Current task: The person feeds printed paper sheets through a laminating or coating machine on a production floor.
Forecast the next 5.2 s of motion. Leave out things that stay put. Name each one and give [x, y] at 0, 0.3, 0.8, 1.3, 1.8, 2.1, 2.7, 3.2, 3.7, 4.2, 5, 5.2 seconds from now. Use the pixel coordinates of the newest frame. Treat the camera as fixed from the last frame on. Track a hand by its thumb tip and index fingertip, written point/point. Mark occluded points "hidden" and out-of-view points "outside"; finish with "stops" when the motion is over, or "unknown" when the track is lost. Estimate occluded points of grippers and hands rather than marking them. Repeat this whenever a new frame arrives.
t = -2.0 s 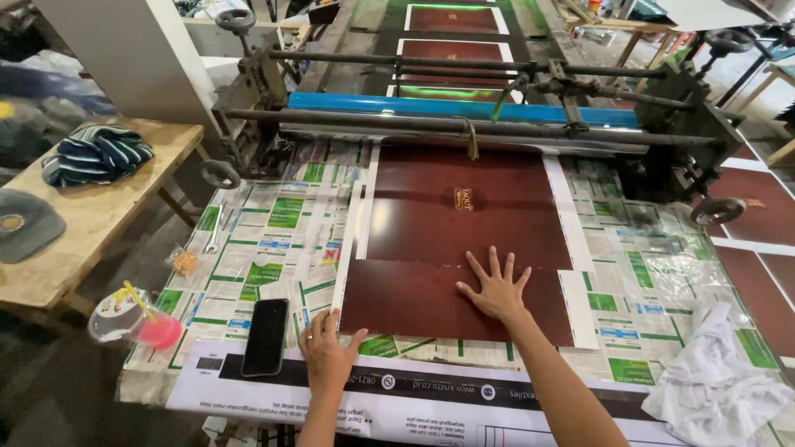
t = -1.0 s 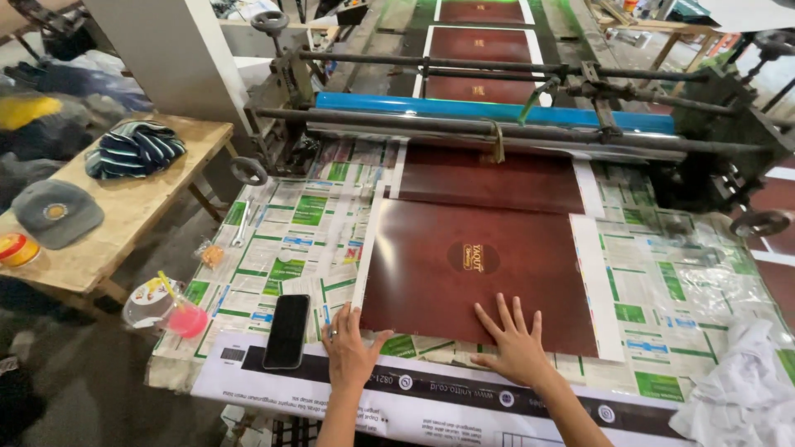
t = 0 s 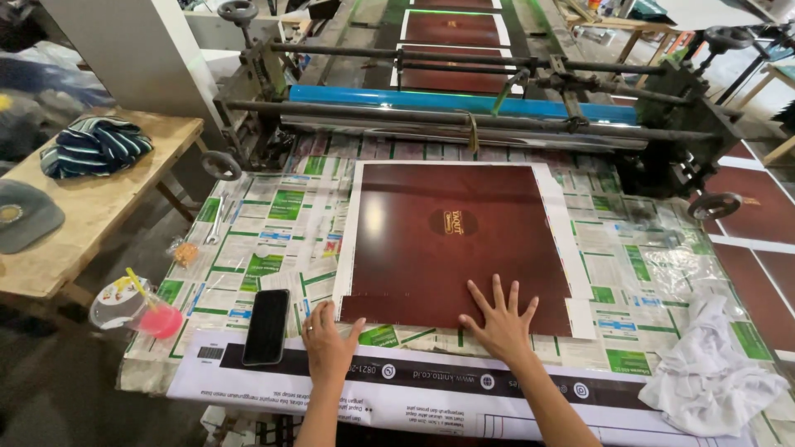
maroon printed sheet: [455, 226] [457, 201] [461, 177] [464, 160] [464, 160] [464, 160] [464, 160] [464, 160] hidden hidden hidden hidden
maroon printed sheet: [416, 313] [416, 313] [416, 313] [416, 313] [457, 251] [459, 231] [452, 218] [459, 189] [462, 173] stops
maroon printed sheet: hidden hidden hidden hidden hidden [420, 307] [420, 307] [420, 307] [420, 307] [458, 254] [461, 219] [462, 205]
left hand: [364, 321]/[331, 304] [364, 323]/[333, 307] [370, 326]/[332, 307] [372, 327]/[334, 300] [361, 318]/[317, 290] [365, 320]/[335, 301] [365, 322]/[336, 303] [365, 323]/[348, 296] [364, 321]/[348, 295] [365, 322]/[346, 295] [358, 319]/[339, 301] [358, 320]/[340, 302]
right hand: [460, 318]/[470, 283] [462, 291]/[475, 259] [459, 264]/[474, 232] [448, 284]/[461, 248] [472, 319]/[463, 295] [475, 313]/[475, 287] [459, 308]/[471, 276] [462, 269]/[474, 241] [457, 268]/[470, 238] [479, 334]/[468, 307] [463, 309]/[475, 274] [461, 292]/[474, 258]

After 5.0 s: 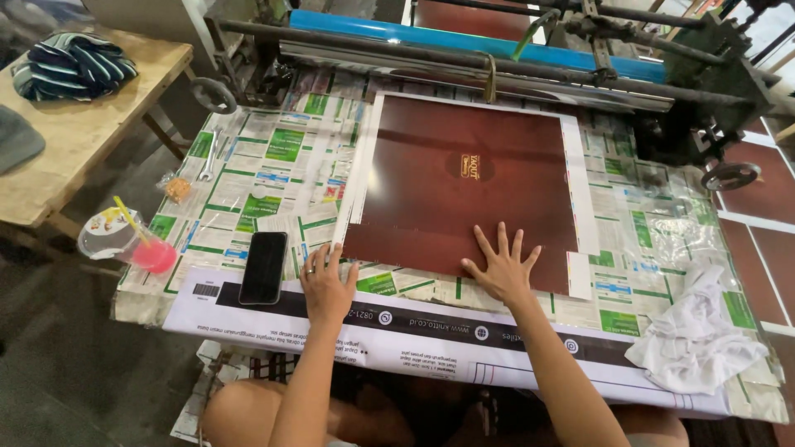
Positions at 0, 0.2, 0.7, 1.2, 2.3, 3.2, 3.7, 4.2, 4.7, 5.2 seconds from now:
maroon printed sheet: [470, 169] [471, 154] [469, 138] [469, 122] [469, 122] hidden hidden hidden hidden hidden
maroon printed sheet: [429, 252] [429, 252] [429, 252] [429, 252] [465, 191] [469, 139] [465, 119] stops
maroon printed sheet: hidden hidden hidden hidden hidden [450, 222] [450, 222] [450, 222] [461, 194] [480, 169]
right hand: [463, 261]/[477, 228] [462, 245]/[478, 212] [465, 222]/[480, 189] [449, 256]/[462, 216] [460, 289]/[473, 255] [465, 225]/[479, 194] [462, 214]/[477, 183] [452, 281]/[453, 243] [460, 266]/[462, 242] [452, 268]/[467, 235]

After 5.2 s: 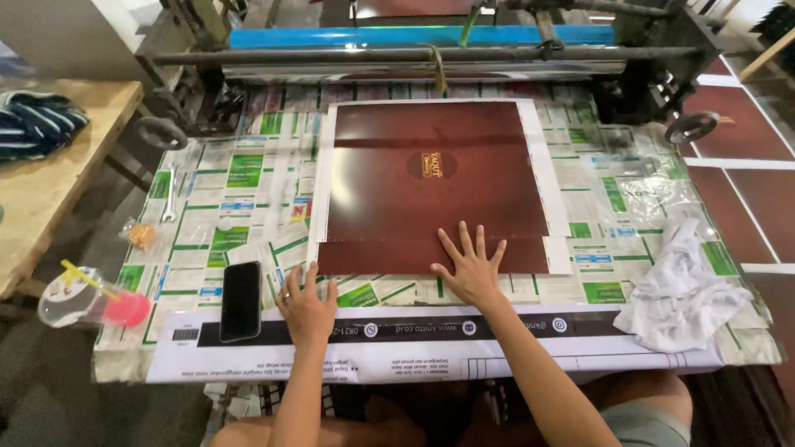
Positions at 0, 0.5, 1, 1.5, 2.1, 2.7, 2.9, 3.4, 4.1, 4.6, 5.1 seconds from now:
maroon printed sheet: [431, 168] [428, 143] [417, 126] [418, 118] [418, 118] [418, 118] [418, 118] hidden hidden hidden hidden
maroon printed sheet: [397, 257] [397, 257] [397, 257] [397, 257] [399, 217] [420, 193] [432, 165] [434, 139] [430, 117] stops
maroon printed sheet: hidden hidden hidden hidden [407, 256] [407, 256] [407, 256] [407, 256] [407, 256] [425, 208] [424, 201]
left hand: [332, 282]/[314, 265] [335, 283]/[317, 266] [335, 284]/[315, 266] [335, 286]/[315, 270] [336, 285]/[295, 263] [329, 286]/[311, 270] [332, 285]/[314, 267] [334, 286]/[316, 268] [335, 288]/[316, 270] [337, 285]/[294, 258] [336, 284]/[310, 267]
right hand: [431, 266]/[441, 231] [431, 234]/[443, 200] [431, 208]/[440, 175] [448, 289]/[444, 247] [487, 234]/[471, 224] [447, 274]/[454, 241] [446, 249]/[455, 216] [443, 222]/[453, 189] [438, 233]/[448, 198] [458, 280]/[451, 248] [457, 279]/[461, 256]

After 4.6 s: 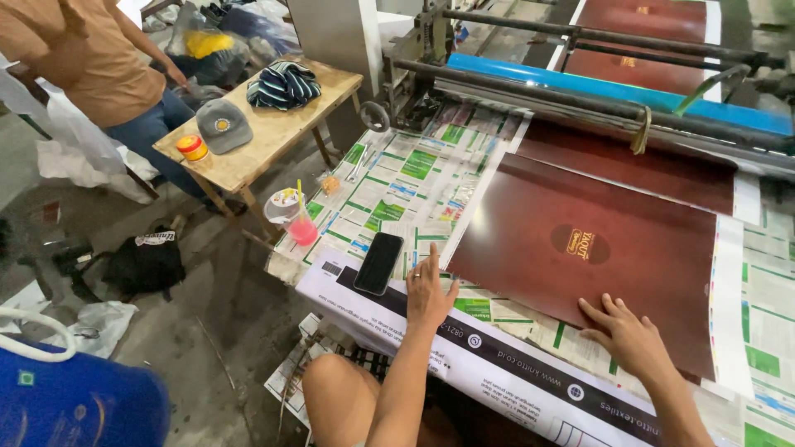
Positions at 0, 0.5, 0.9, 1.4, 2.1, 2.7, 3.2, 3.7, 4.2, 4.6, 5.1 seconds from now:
maroon printed sheet: [580, 245] [589, 235] [604, 210] [609, 181] [619, 155] [619, 155] hidden hidden hidden hidden hidden
maroon printed sheet: hidden hidden hidden [572, 245] [572, 245] [621, 222] [603, 207] [603, 180] [602, 171] [619, 152] [619, 152]
maroon printed sheet: hidden hidden hidden hidden hidden [558, 256] [558, 256] [558, 256] [558, 256] [558, 256] [600, 239]
left hand: [457, 283]/[433, 244] [457, 281]/[441, 257] [455, 278]/[438, 252] [454, 281]/[438, 255] [452, 276]/[436, 253] [460, 277]/[446, 253] [458, 277]/[446, 253] [458, 278]/[447, 254] [458, 282]/[446, 257] [457, 281]/[444, 258] [461, 281]/[420, 240]
right hand: [579, 334]/[583, 299] [580, 332]/[594, 310] [574, 309]/[601, 280] [581, 275]/[611, 246] [551, 319]/[577, 278] [604, 286]/[602, 270] [571, 318]/[595, 290] [583, 281]/[607, 255] [589, 264]/[610, 240] [577, 267]/[605, 239] [579, 325]/[570, 296]

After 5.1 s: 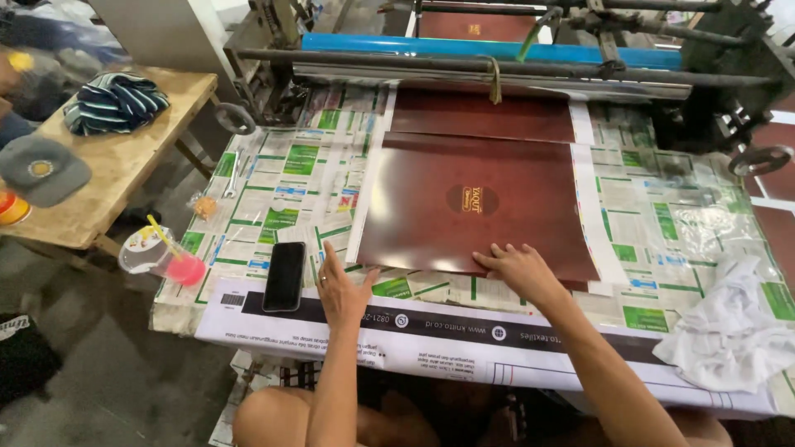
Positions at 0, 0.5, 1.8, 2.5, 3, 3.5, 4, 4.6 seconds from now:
maroon printed sheet: [473, 201] [472, 177] [478, 112] [478, 112] hidden hidden hidden hidden
maroon printed sheet: hidden [442, 258] [442, 258] [480, 179] [472, 173] [472, 142] [468, 121] [478, 121]
maroon printed sheet: hidden hidden hidden [437, 229] [437, 229] [437, 229] [437, 229] [463, 209]
left hand: [377, 270]/[324, 243] [376, 270]/[355, 251] [377, 270]/[356, 252] [379, 269]/[354, 253] [377, 270]/[355, 251] [377, 272]/[355, 252] [375, 271]/[353, 252] [381, 272]/[344, 250]
right hand: [491, 276]/[477, 252] [477, 286]/[489, 250] [468, 246]/[480, 207] [506, 251]/[503, 235] [481, 268]/[491, 236] [482, 230]/[492, 200] [476, 206]/[488, 176] [487, 283]/[481, 249]

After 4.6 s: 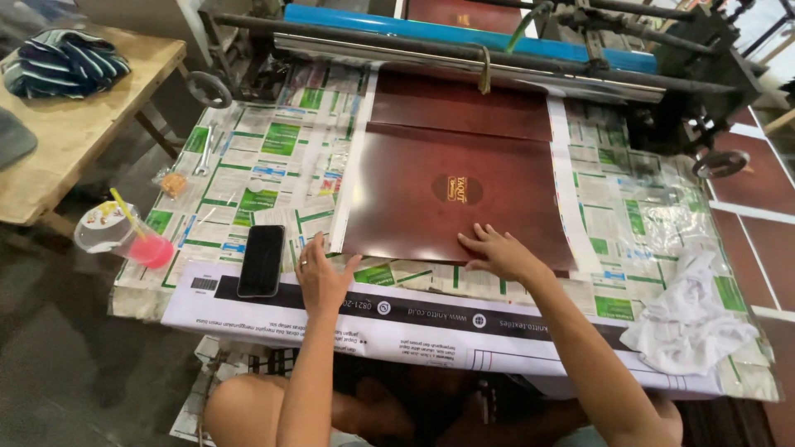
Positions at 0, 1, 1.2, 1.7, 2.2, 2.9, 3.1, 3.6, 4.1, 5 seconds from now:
maroon printed sheet: [457, 192] [467, 137] [466, 127] [466, 116] [470, 98] [470, 98] [470, 98] hidden hidden hidden
maroon printed sheet: hidden [447, 191] [447, 191] [447, 191] [447, 191] [470, 183] [464, 174] [459, 164] [460, 132] [464, 108]
left hand: [359, 257]/[320, 234] [355, 260]/[334, 241] [356, 261]/[334, 242] [358, 262]/[334, 243] [355, 261]/[334, 243] [363, 255]/[316, 230] [360, 255]/[332, 238] stops
right hand: [464, 270]/[460, 236] [455, 234]/[470, 203] [454, 223]/[470, 192] [452, 211]/[469, 179] [450, 193]/[468, 163] [469, 243]/[466, 222] [473, 247]/[468, 230] [461, 265]/[476, 231] [461, 224]/[476, 192] [453, 249]/[468, 206]

